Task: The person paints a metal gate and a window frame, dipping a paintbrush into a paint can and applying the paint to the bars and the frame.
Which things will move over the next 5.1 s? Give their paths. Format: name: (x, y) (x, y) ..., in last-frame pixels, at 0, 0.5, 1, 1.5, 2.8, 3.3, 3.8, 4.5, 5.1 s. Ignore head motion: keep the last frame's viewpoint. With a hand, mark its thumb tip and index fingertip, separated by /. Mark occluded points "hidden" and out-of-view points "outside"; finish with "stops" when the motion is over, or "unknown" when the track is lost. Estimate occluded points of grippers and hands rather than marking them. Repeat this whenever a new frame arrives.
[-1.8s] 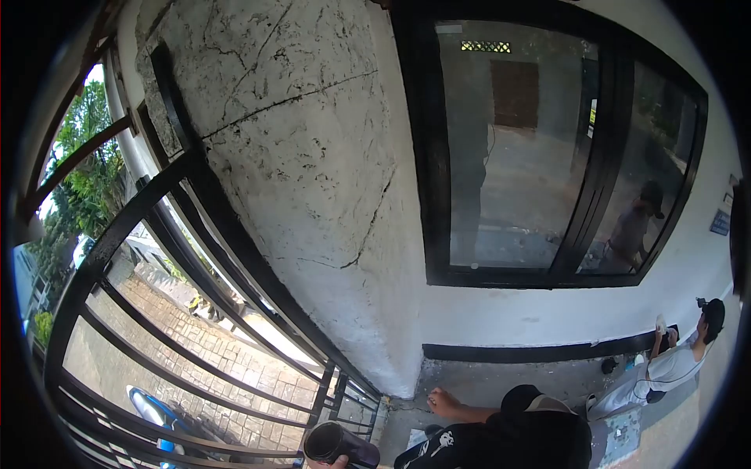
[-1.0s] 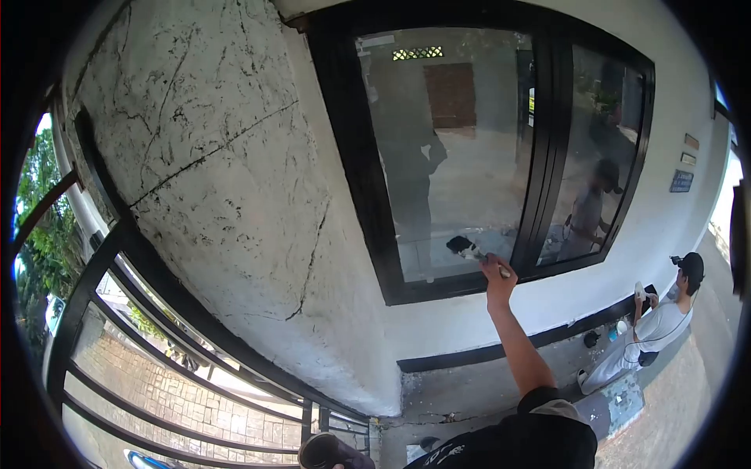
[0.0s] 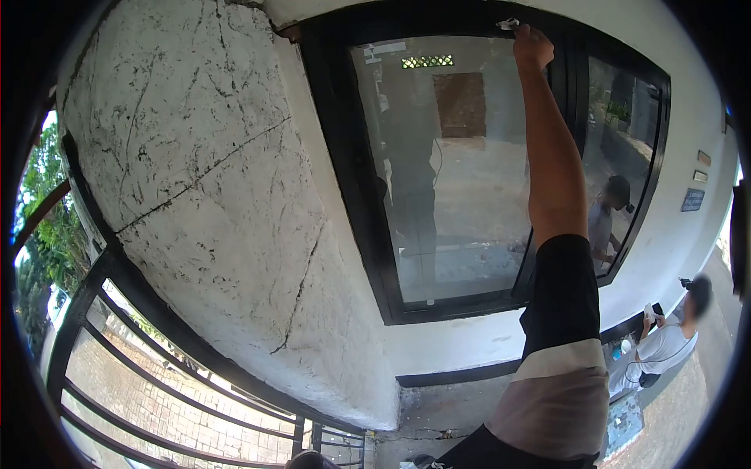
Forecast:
purple can of black paint: (309, 461) (307, 463) outside outside outside hidden hidden hidden hidden
paintbrush: (509, 25) (522, 28) (519, 24) (516, 21) (117, 416) (108, 436) outside outside hidden
left hand: (342, 454)/(317, 433) (342, 458)/(318, 438) (340, 467)/(317, 449) (338, 468)/(314, 453) outside unknown
right hand: (523, 23)/(525, 26) (532, 26)/(534, 28) (530, 27)/(532, 29) (525, 21)/(527, 22) (135, 424)/(122, 422) (119, 440)/(115, 437) outside outside unknown

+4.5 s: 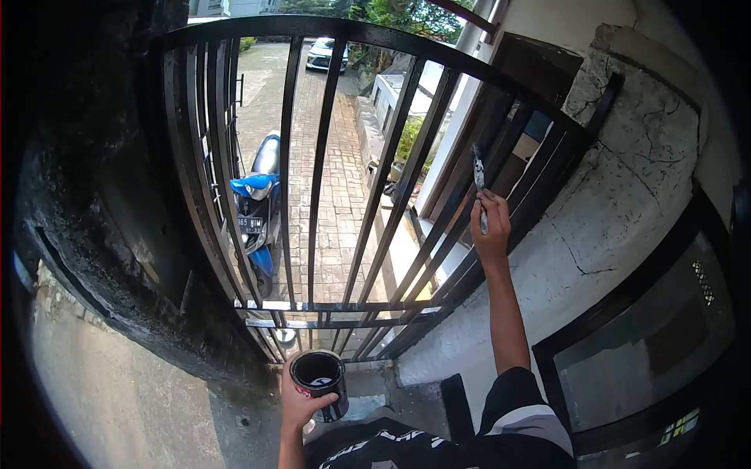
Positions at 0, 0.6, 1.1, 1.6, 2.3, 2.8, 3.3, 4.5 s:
purple can of black paint: (320, 381) (319, 367) (303, 408) (336, 401) (339, 381) (358, 386) (360, 405) (287, 385)
paintbrush: (480, 184) (494, 148) (425, 259) (502, 129) (425, 228) (471, 187) (410, 254) (380, 255)
left hand: (338, 397)/(304, 355) (337, 380)/(295, 341) (310, 412)/(271, 389) (345, 405)/(296, 393) (343, 381)/(303, 369) (369, 391)/(317, 377) (370, 414)/(317, 399) (297, 391)/(259, 363)
right hand: (479, 203)/(480, 198) (499, 169)/(500, 165) (442, 258)/(433, 263) (513, 151)/(509, 145) (435, 229)/(433, 237) (491, 198)/(481, 197) (427, 263)/(419, 263) (385, 265)/(387, 260)

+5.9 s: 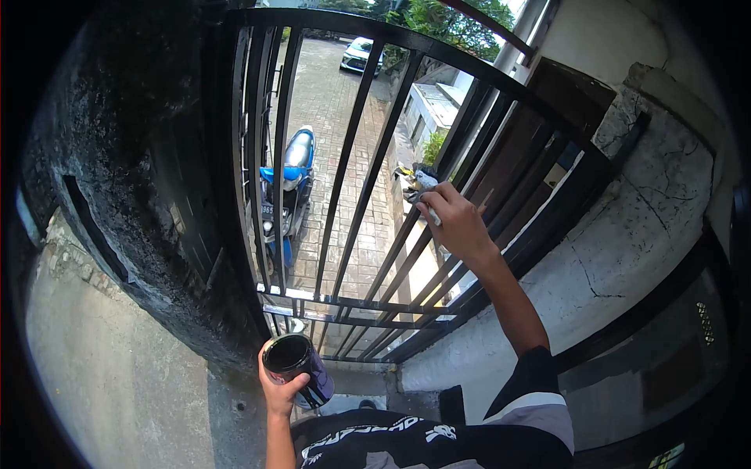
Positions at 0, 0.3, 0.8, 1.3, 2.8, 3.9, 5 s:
purple can of black paint: (298, 368) (292, 364) (270, 367) (271, 342) (267, 347) (309, 459) (311, 454)
paintbrush: (427, 190) (436, 111) (350, 260) (466, 54) (378, 96) hidden hidden
left hand: (309, 377)/(275, 340) (302, 370)/(270, 336) (280, 374)/(247, 342) (280, 350)/(252, 315) (277, 361)/(255, 324) (331, 449)/(273, 453) (336, 451)/(274, 450)
right hand: (422, 207)/(427, 201) (429, 135)/(435, 123) (345, 262)/(349, 260) (469, 76)/(469, 69) (393, 115)/(386, 104) (363, 361)/(362, 363) (369, 368)/(367, 370)

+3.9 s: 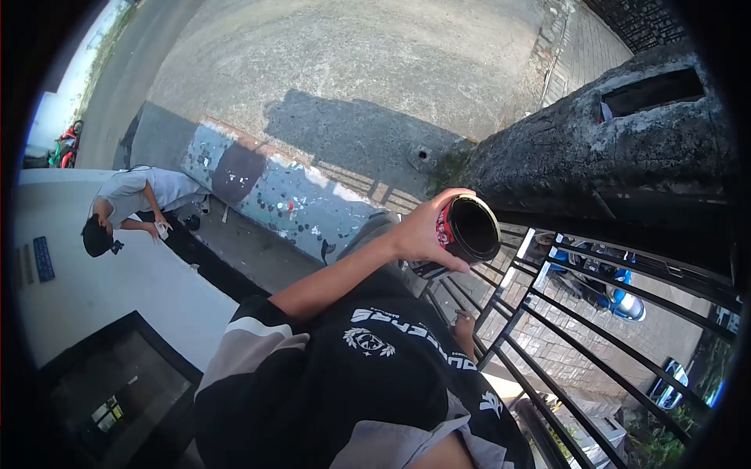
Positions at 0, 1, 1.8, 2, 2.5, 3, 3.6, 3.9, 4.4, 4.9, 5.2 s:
purple can of black paint: (455, 236) (470, 245) (522, 201) (530, 190) (507, 139) (531, 161) (536, 272) (515, 329) (507, 354) (524, 337) (527, 330)
paintbrush: hidden hidden (543, 298) (557, 278) (626, 282) (542, 285) (333, 332) (367, 332) (367, 344) (380, 348) (374, 342)
left hand: (464, 271)/(473, 196) (465, 278)/(486, 203) (517, 224)/(538, 174) (525, 212)/(546, 166) (507, 156)/(520, 122) (528, 175)/(544, 146) (538, 275)/(557, 261) (516, 335)/(540, 323) (504, 362)/(529, 349) (525, 347)/(546, 327) (528, 340)/(550, 319)
right hand: (458, 312)/(455, 309) (445, 313)/(443, 309) (524, 292)/(535, 291) (536, 277)/(545, 275) (606, 283)/(615, 279) (536, 283)/(539, 284) (336, 327)/(335, 332) (367, 324)/(366, 329) (366, 341)/(364, 343) (380, 345)/(379, 347) (370, 340)/(370, 342)

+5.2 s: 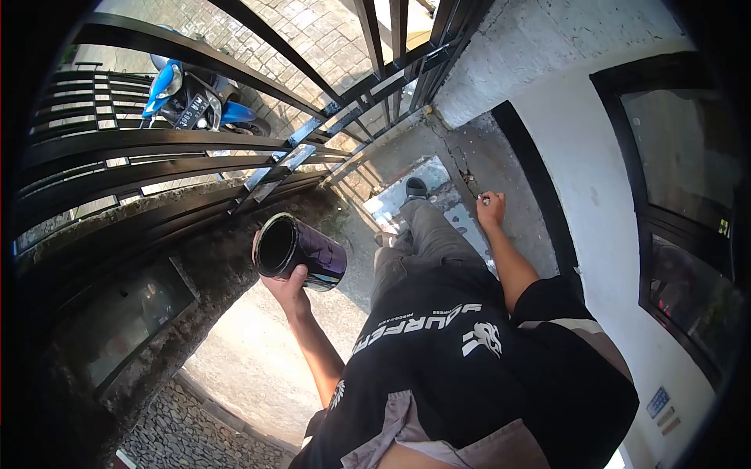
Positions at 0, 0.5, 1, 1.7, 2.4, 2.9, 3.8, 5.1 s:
purple can of black paint: (300, 252) (301, 282) (308, 296) (313, 274) (307, 280) (313, 268) (303, 260) (284, 290)
paintbrush: (478, 192) (470, 183) (406, 133) (361, 97) (365, 95) (359, 101) (356, 97) (369, 158)
left hand: (304, 266)/(261, 233) (307, 294)/(262, 271) (314, 305)/(291, 288) (313, 285)/(291, 264) (308, 289)/(285, 272) (305, 278)/(281, 254) (294, 271)/(268, 248) (291, 304)/(257, 275)
right hand: (480, 199)/(482, 196) (472, 185)/(474, 181) (413, 149)/(412, 143) (363, 99)/(366, 98) (362, 108)/(365, 105) (352, 112)/(355, 110) (348, 107)/(352, 105) (371, 166)/(374, 164)

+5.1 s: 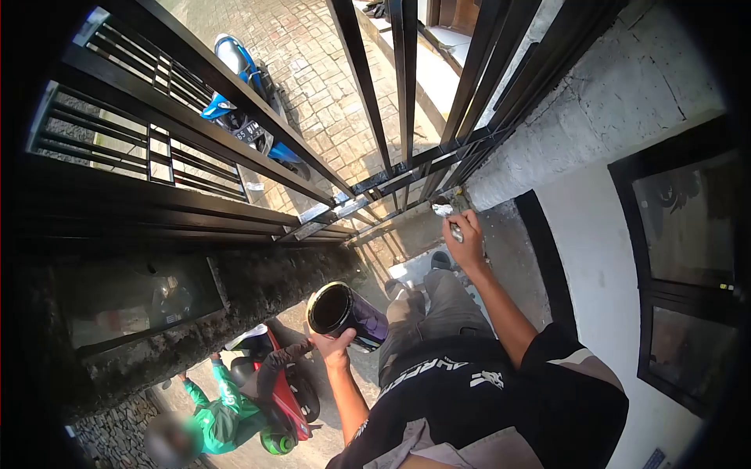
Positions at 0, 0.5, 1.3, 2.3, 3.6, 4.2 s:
purple can of black paint: (346, 317) (325, 325) (316, 337) (305, 353) (423, 280) (398, 285)
paintbrush: (446, 215) (394, 140) (384, 64) hidden (586, 236) (530, 154)
left hand: (354, 329)/(316, 297) (339, 341)/(294, 296) (329, 352)/(284, 309) (314, 366)/(273, 329) (419, 298)/(398, 242) (400, 300)/(358, 253)
right hand: (446, 222)/(449, 220) (400, 173)/(403, 167) (397, 108)/(399, 100) outside (577, 246)/(584, 242) (525, 159)/(527, 156)

